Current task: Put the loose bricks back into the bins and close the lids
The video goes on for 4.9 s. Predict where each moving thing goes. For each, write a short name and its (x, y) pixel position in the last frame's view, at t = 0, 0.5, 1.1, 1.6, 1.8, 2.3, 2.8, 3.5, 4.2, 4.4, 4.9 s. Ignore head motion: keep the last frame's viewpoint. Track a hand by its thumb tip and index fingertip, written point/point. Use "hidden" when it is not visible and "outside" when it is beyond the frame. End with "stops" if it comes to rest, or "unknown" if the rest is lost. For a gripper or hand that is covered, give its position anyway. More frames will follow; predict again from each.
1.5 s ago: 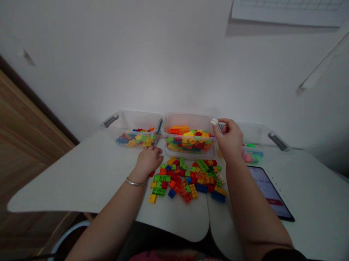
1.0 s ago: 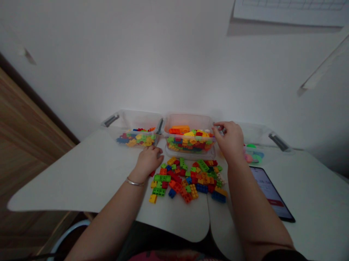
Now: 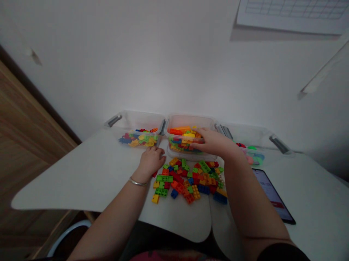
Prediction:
small lime green brick: (185, 165) (185, 165) (185, 165) (185, 165) (188, 165) (190, 164) (190, 165) (215, 122) hidden hidden hidden
right hand: (189, 144)/(192, 132) (184, 144)/(189, 140) (193, 160)/(187, 157) (191, 160)/(184, 161) (193, 160)/(189, 162) (197, 159)/(195, 162) (196, 161)/(195, 163) (218, 128)/(215, 129) (213, 131)/(211, 131) (215, 129)/(212, 128) (196, 159)/(193, 158)

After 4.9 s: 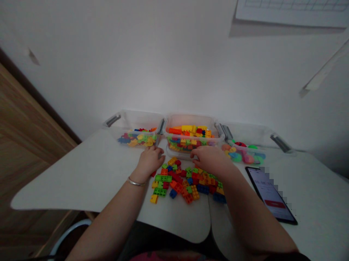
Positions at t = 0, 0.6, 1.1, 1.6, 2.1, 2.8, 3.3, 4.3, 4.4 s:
long lime green brick: (204, 166) (203, 166) (200, 165) (194, 157) (222, 124) (203, 139) stops
right hand: (195, 159)/(192, 158) (207, 159)/(205, 158) (203, 157)/(201, 158) (199, 151)/(198, 153) (227, 124)/(227, 125) (210, 129)/(209, 128) (177, 161)/(174, 159) (183, 159)/(182, 159) (184, 158)/(184, 160)

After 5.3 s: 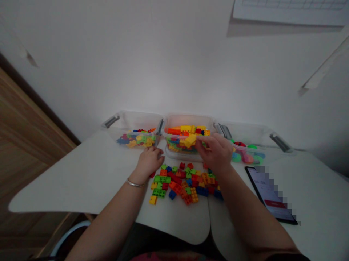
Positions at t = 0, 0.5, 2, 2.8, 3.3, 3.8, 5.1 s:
yellow brick: (190, 141) (208, 129) (203, 134) stops
red square brick: (182, 166) (182, 166) (183, 166) (182, 154) (213, 124) (207, 131) hidden
right hand: (198, 139)/(196, 140) (215, 130)/(214, 132) (184, 166)/(186, 164) (184, 156)/(186, 154) (212, 128)/(215, 126) (209, 130)/(210, 129) (194, 164)/(191, 164)

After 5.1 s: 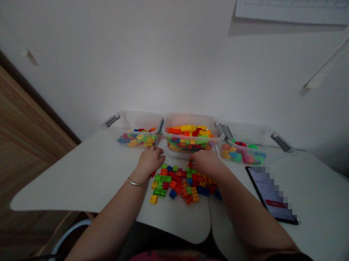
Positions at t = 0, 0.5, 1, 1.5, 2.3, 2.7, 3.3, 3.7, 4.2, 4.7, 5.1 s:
small orange brick: (191, 164) (190, 160) (205, 128) (207, 128) hidden hidden hidden hidden hidden hidden hidden
lime green square brick: (176, 168) (176, 168) (176, 168) (176, 168) (176, 168) (176, 168) (175, 168) (177, 165) (213, 129) (207, 133) hidden
right hand: (195, 163)/(191, 163) (193, 162)/(191, 161) (209, 132)/(207, 125) (210, 130)/(210, 127) (193, 142)/(190, 139) (178, 167)/(175, 163) (176, 170)/(175, 165) (178, 166)/(177, 164) (215, 133)/(215, 126) (205, 132)/(207, 126) (205, 132)/(207, 126)

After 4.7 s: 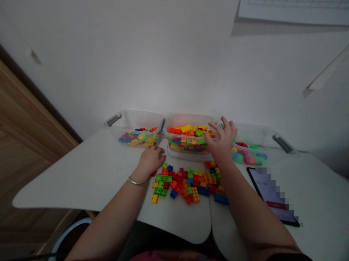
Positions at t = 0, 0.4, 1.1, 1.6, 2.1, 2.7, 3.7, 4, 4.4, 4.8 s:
orange square brick: (184, 174) (184, 174) (184, 174) (182, 173) (182, 167) (211, 127) (212, 129) (210, 132) stops
right hand: (206, 132)/(208, 126) (206, 132)/(208, 126) (182, 176)/(179, 171) (182, 174)/(177, 174) (183, 168)/(180, 167) (212, 131)/(213, 125) (213, 130)/(214, 127) (208, 134)/(206, 130) (184, 170)/(179, 168) (184, 172)/(181, 173)

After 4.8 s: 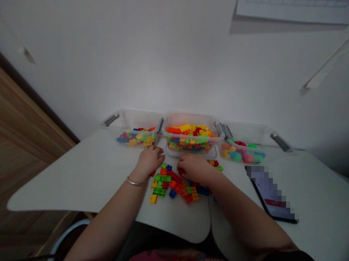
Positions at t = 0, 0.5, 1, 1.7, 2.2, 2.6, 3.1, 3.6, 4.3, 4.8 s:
red square brick: (182, 172) (183, 157) (217, 122) (211, 134) (211, 134) (211, 134) (211, 134) hidden hidden hidden
small red brick: (181, 167) (181, 167) (181, 167) (181, 167) (181, 167) (180, 167) (180, 164) (196, 141) (211, 131) hidden
right hand: (183, 172)/(180, 172) (184, 159)/(182, 157) (218, 126)/(220, 121) (216, 128)/(217, 123) (181, 153)/(178, 149) (181, 168)/(178, 166) (182, 165)/(179, 166) (197, 143)/(193, 142) (209, 133)/(207, 128) (203, 138)/(199, 135)

